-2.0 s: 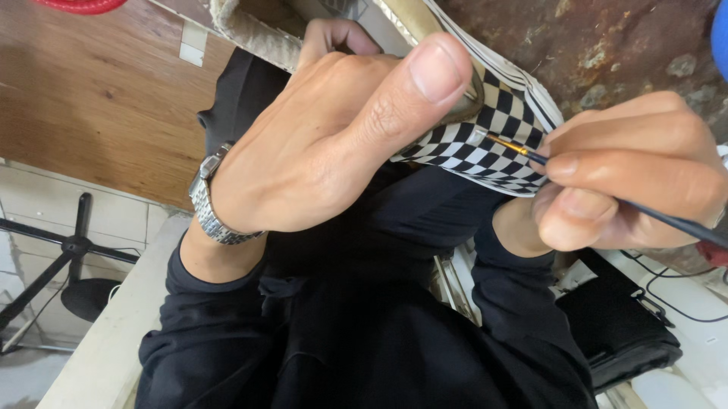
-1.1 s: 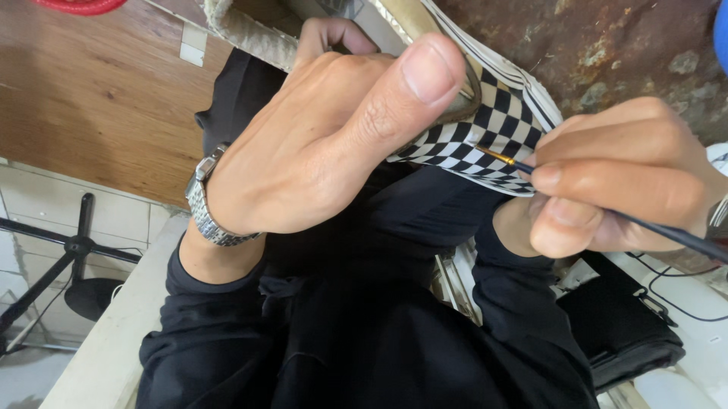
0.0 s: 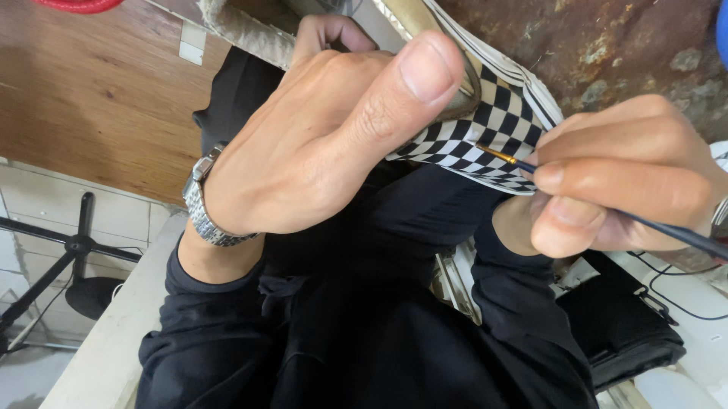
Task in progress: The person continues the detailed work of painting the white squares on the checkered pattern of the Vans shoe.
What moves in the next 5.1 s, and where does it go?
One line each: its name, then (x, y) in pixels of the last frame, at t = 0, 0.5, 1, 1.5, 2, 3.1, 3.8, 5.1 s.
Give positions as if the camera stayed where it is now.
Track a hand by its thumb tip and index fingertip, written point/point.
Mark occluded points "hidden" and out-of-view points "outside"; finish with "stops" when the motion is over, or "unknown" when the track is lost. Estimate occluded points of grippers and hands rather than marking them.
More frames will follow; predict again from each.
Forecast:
checkered slip-on shoe: (469, 94) (467, 95) (467, 94) (469, 94) (460, 90) (454, 100) (466, 103) (462, 104)
thin dark-handled paintbrush: (614, 209) (625, 196) (616, 206) (619, 204) outside outside (614, 220) (606, 220)
left hand: (435, 51)/(378, 124) (433, 56)/(374, 126) (435, 54)/(373, 124) (435, 54)/(373, 124) (421, 59)/(352, 142) (417, 46)/(350, 131) (434, 59)/(375, 125) (421, 59)/(369, 129)
right hand: (541, 203)/(565, 168) (566, 192)/(565, 160) (544, 191)/(564, 164) (561, 195)/(562, 163) outside outside/(687, 209) (570, 201)/(562, 178) (549, 205)/(550, 173)

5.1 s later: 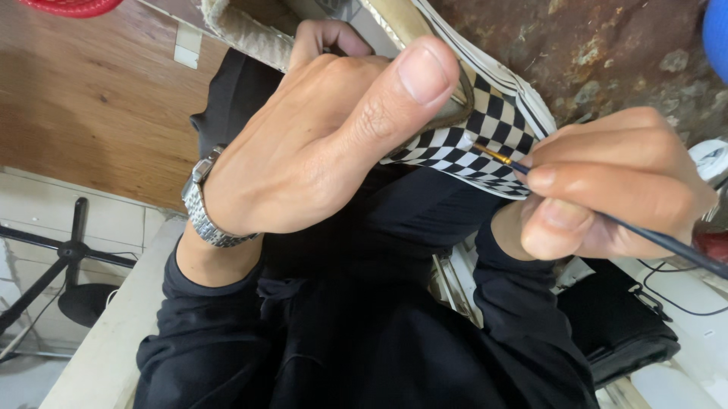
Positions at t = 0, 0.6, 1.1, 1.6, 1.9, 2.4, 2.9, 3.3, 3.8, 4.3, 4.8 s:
checkered slip-on shoe: (464, 102) (464, 103) (466, 102) (464, 101) (462, 103) (462, 102) (461, 104) (461, 106) (470, 105) (476, 55) (488, 64)
thin dark-handled paintbrush: (605, 216) (607, 214) (604, 216) (607, 208) (602, 216) (608, 210) (602, 215) (608, 208) outside (708, 217) (696, 214)
left hand: (425, 57)/(371, 128) (429, 60)/(371, 126) (429, 56)/(372, 124) (426, 58)/(373, 128) (429, 55)/(372, 130) (431, 57)/(374, 133) (429, 60)/(369, 128) (428, 65)/(370, 132) (343, 72)/(466, 101) (402, 213)/(432, 47) (399, 207)/(443, 33)
right hand: (548, 202)/(548, 171) (552, 202)/(548, 173) (544, 197)/(551, 173) (553, 194)/(552, 167) (547, 196)/(548, 176) (557, 195)/(562, 173) (557, 206)/(546, 174) (546, 200)/(556, 171) outside (680, 186)/(648, 166) (682, 194)/(657, 174)

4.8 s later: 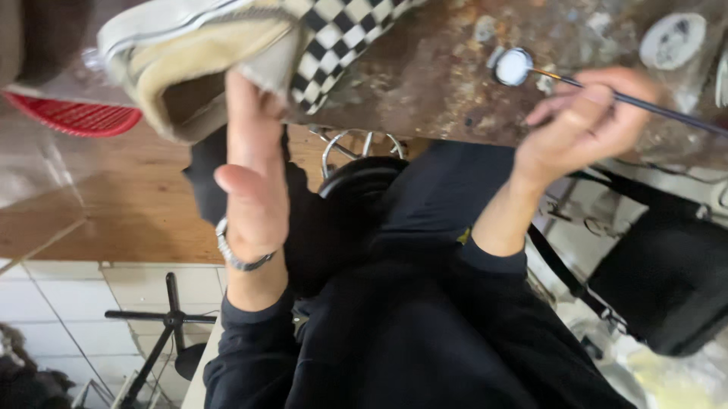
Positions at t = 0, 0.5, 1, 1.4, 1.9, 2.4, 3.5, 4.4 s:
checkered slip-on shoe: (284, 45) (199, 61) (229, 43) (268, 53) (274, 59) stops
thin dark-handled paintbrush: (637, 102) (619, 95) (476, 95) (439, 130) (434, 149) (434, 155) (433, 151) (436, 144)
left hand: (219, 176)/(271, 36) (302, 252)/(244, 87) (282, 212)/(252, 78) (367, 239)/(281, 91) (350, 250)/(302, 80) (353, 255)/(301, 85) (355, 250)/(305, 89) (356, 256)/(304, 83)
right hand: (606, 88)/(587, 78) (627, 111)/(614, 82) (477, 82)/(450, 40) (415, 114)/(407, 106) (412, 133)/(403, 119) (402, 126)/(391, 118) (397, 123)/(390, 116) (408, 108)/(394, 113)

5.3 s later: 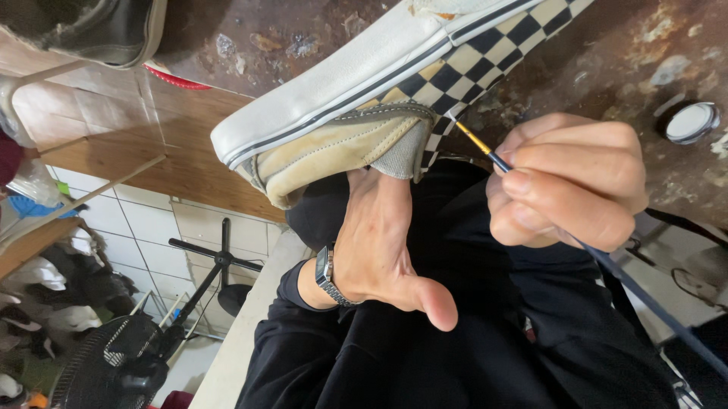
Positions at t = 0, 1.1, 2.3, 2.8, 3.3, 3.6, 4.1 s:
checkered slip-on shoe: (404, 92) (403, 93) (402, 92) (401, 94) (350, 98) (396, 134) (441, 160)
thin dark-handled paintbrush: (578, 241) (585, 231) (580, 230) (584, 228) outside outside outside
left hand: (448, 319)/(423, 112) (443, 320)/(421, 113) (439, 319)/(416, 116) (441, 320)/(414, 116) (305, 256)/(348, 108) (193, 238)/(370, 64) (351, 215)/(425, 140)
right hand: (540, 196)/(525, 180) (561, 197)/(534, 180) (547, 185)/(526, 172) (532, 169)/(527, 175) outside outside outside

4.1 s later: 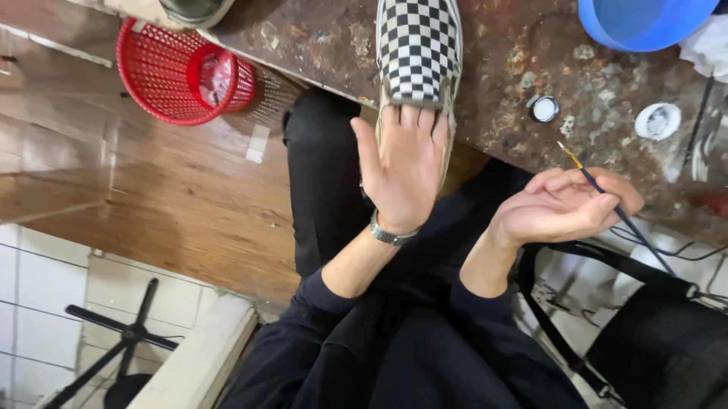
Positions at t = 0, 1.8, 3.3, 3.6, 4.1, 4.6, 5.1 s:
checkered slip-on shoe: (416, 80) (428, 95) hidden (428, 106) (428, 110) stops
thin dark-handled paintbrush: (617, 209) (611, 143) (538, 135) (527, 137) stops
left hand: (354, 120)/(406, 74) (385, 13)/(433, 14) unknown
right hand: (613, 197)/(596, 181) (606, 140)/(598, 130) (524, 121)/(510, 127) (510, 122)/(501, 126) (507, 120)/(497, 126) stops

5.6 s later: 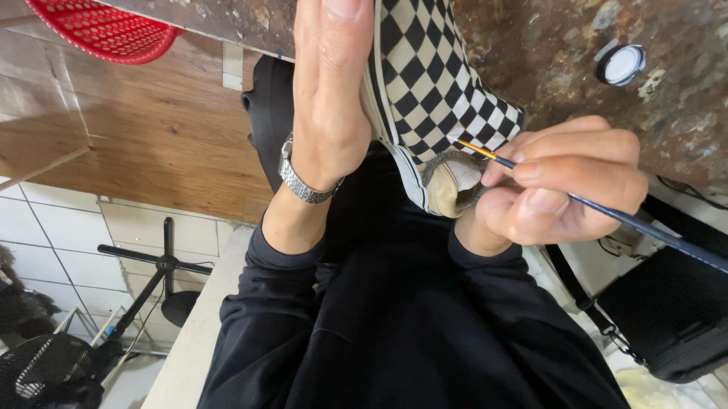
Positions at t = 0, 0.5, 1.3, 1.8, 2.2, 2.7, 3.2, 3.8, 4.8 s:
checkered slip-on shoe: (437, 103) (435, 102) (433, 101) (427, 101) (414, 95) (423, 96) (433, 99) stops
thin dark-handled paintbrush: (587, 202) (587, 199) (591, 194) (691, 202) (723, 134) (719, 143) (611, 198) (604, 199) (595, 203)
left hand: (357, 41)/outside (356, 45)/outside (354, 43)/outside (341, 41)/outside (310, 42)/outside (316, 15)/outside (344, 17)/outside (344, 35)/outside (344, 36)/outside
right hand: (560, 175)/(540, 164) (565, 157)/(539, 159) (568, 164)/(544, 154) (700, 198)/(684, 169) (695, 112)/(672, 99) (717, 136)/(705, 116) (596, 175)/(567, 157) (577, 174)/(552, 157) (573, 160)/(545, 163)

